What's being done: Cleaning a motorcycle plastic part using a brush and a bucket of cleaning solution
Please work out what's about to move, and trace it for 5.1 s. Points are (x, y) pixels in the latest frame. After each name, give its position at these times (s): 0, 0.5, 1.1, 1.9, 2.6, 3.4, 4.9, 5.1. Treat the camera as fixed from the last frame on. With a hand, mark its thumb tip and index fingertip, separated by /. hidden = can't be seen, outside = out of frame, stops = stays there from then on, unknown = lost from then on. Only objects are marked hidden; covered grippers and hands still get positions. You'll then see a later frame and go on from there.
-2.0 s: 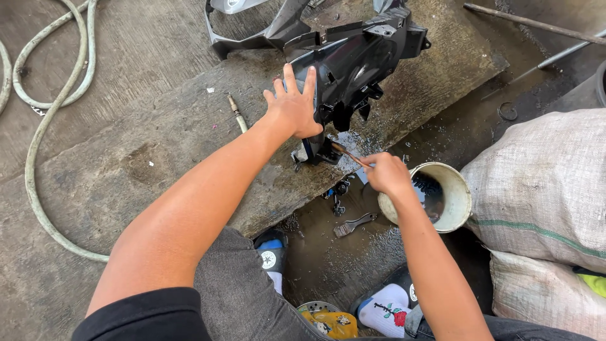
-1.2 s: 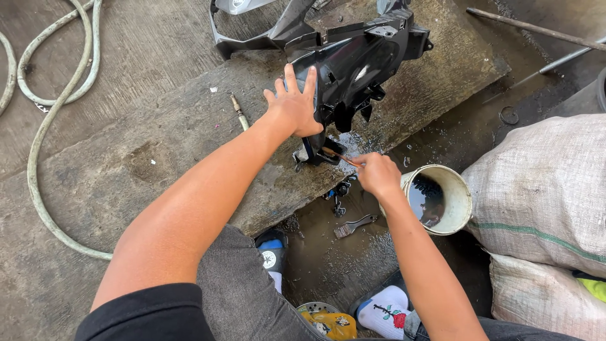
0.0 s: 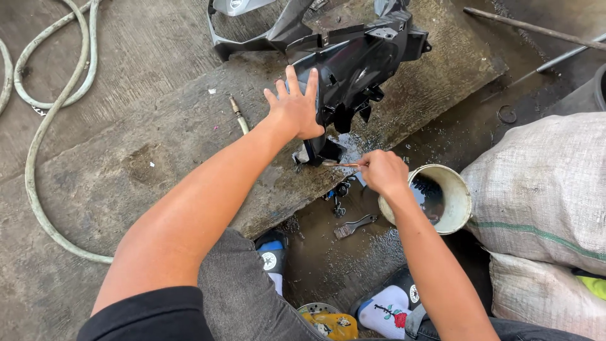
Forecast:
orange toothbrush: (345, 165) (351, 164) (363, 157) (348, 148) (341, 147) (350, 155) (333, 175) (321, 172)
right hand: (363, 169)/(359, 167) (370, 171)/(366, 168) (379, 166)/(376, 163) (361, 156)/(357, 158) (350, 160)/(347, 164) (360, 171)/(360, 178) (351, 185)/(343, 179) (337, 185)/(332, 176)

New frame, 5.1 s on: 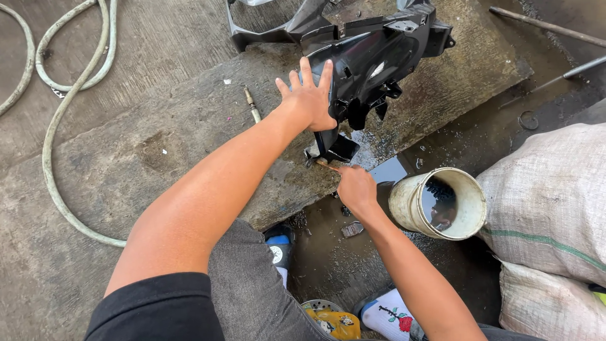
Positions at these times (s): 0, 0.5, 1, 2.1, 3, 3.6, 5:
orange toothbrush: (331, 167) (327, 165) (437, 179) (358, 159) (347, 126) (345, 124) (362, 124)
right hand: (347, 181)/(341, 172) (340, 175)/(341, 172) (461, 182)/(465, 184) (372, 176)/(363, 171) (345, 149)/(347, 138) (341, 143)/(340, 135) (375, 143)/(366, 133)

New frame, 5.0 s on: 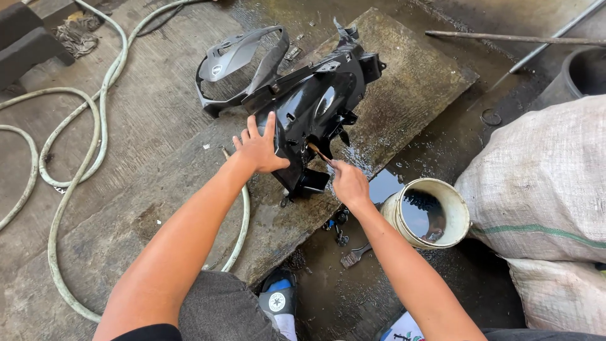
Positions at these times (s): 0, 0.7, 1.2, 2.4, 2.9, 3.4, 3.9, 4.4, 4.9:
orange toothbrush: (324, 157) (310, 154) (310, 159) (307, 163) (311, 166) (314, 160) (310, 168) (307, 164) (308, 159)
right hand: (339, 171)/(330, 164) (313, 169)/(311, 163) (315, 176)/(311, 171) (309, 181)/(307, 177) (312, 170)/(311, 170) (311, 173)/(309, 170) (312, 186)/(309, 182) (310, 181)/(307, 176) (314, 176)/(311, 170)

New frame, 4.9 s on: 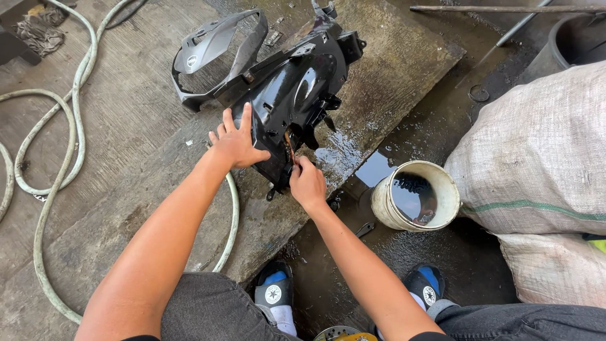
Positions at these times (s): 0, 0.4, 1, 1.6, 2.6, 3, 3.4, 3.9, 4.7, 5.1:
black plastic motorcycle panel: (294, 92) (295, 94) (295, 96) (295, 99) (297, 99) (295, 99) (291, 96) (316, 104) (319, 113) (321, 90)
orange toothbrush: (291, 150) (295, 154) (325, 133) (323, 133) (345, 132) (324, 143) (321, 152) (355, 140) (290, 135) (294, 99)
left hand: (269, 155)/(245, 105) (270, 157)/(246, 106) (274, 157)/(248, 107) (277, 157)/(253, 106) (277, 158)/(254, 107) (278, 158)/(254, 107) (270, 155)/(244, 103) (286, 166)/(273, 113) (310, 165)/(309, 156) (344, 146)/(323, 144)
right hand: (298, 167)/(295, 161) (299, 170)/(297, 167) (331, 148)/(327, 147) (339, 141)/(334, 139) (350, 147)/(348, 141) (333, 158)/(328, 153) (310, 169)/(313, 176) (341, 175)/(345, 174) (317, 159)/(321, 164) (313, 119)/(315, 135)

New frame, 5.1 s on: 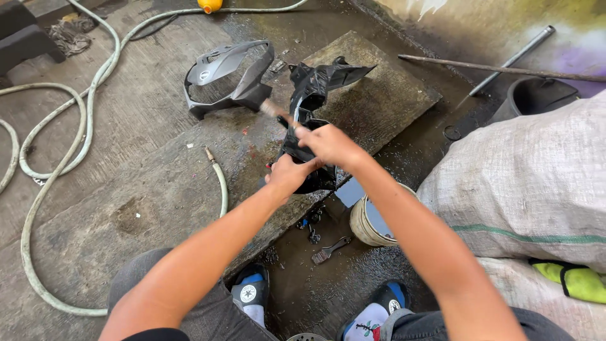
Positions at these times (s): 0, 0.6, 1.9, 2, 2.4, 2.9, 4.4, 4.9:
black plastic motorcycle panel: (308, 112) (309, 127) (334, 159) (332, 159) (336, 155) (336, 153) (331, 137) (329, 136)
orange toothbrush: (284, 117) (398, 211) (337, 169) (338, 176) (351, 186) (374, 180) (284, 152) (280, 155)
left hand: (325, 162)/(307, 160) (266, 158)/(266, 160) (322, 212)/(296, 172) (320, 208)/(294, 170) (317, 205)/(296, 170) (309, 204)/(291, 174) (280, 180)/(271, 158) (282, 174)/(269, 152)
right hand: (299, 134)/(299, 149) (421, 213)/(422, 217) (358, 183)/(356, 178) (358, 188)/(356, 184) (374, 197)/(372, 194) (403, 188)/(393, 185) (308, 181)/(297, 163) (298, 186)/(290, 167)

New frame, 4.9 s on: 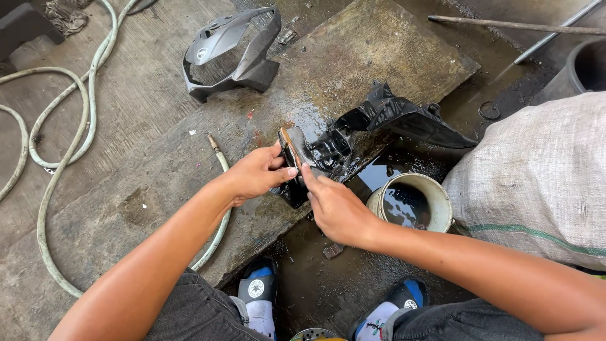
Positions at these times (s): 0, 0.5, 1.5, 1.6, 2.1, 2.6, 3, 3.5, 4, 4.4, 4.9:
orange toothbrush: (293, 152) (308, 146) (294, 142) (295, 146) (302, 144) (318, 158) (310, 177) (307, 179) (311, 180) stops
left hand: (295, 171)/(282, 143) (292, 169)/(284, 142) (295, 171)/(294, 150) (294, 171)/(293, 154) (295, 170)/(294, 155) (292, 171)/(289, 150) (293, 166)/(291, 148) (293, 162)/(290, 140) (293, 158)/(303, 140) (285, 158)/(293, 140) (291, 154)/(279, 132)
right hand: (314, 190)/(305, 165) (334, 182)/(324, 160) (327, 181)/(310, 154) (326, 186)/(310, 161) (340, 178)/(321, 151) (371, 149)/(344, 150) (339, 207)/(322, 191) (323, 213)/(309, 192) (327, 219)/(309, 193) (347, 221)/(339, 190) (344, 219)/(325, 194)

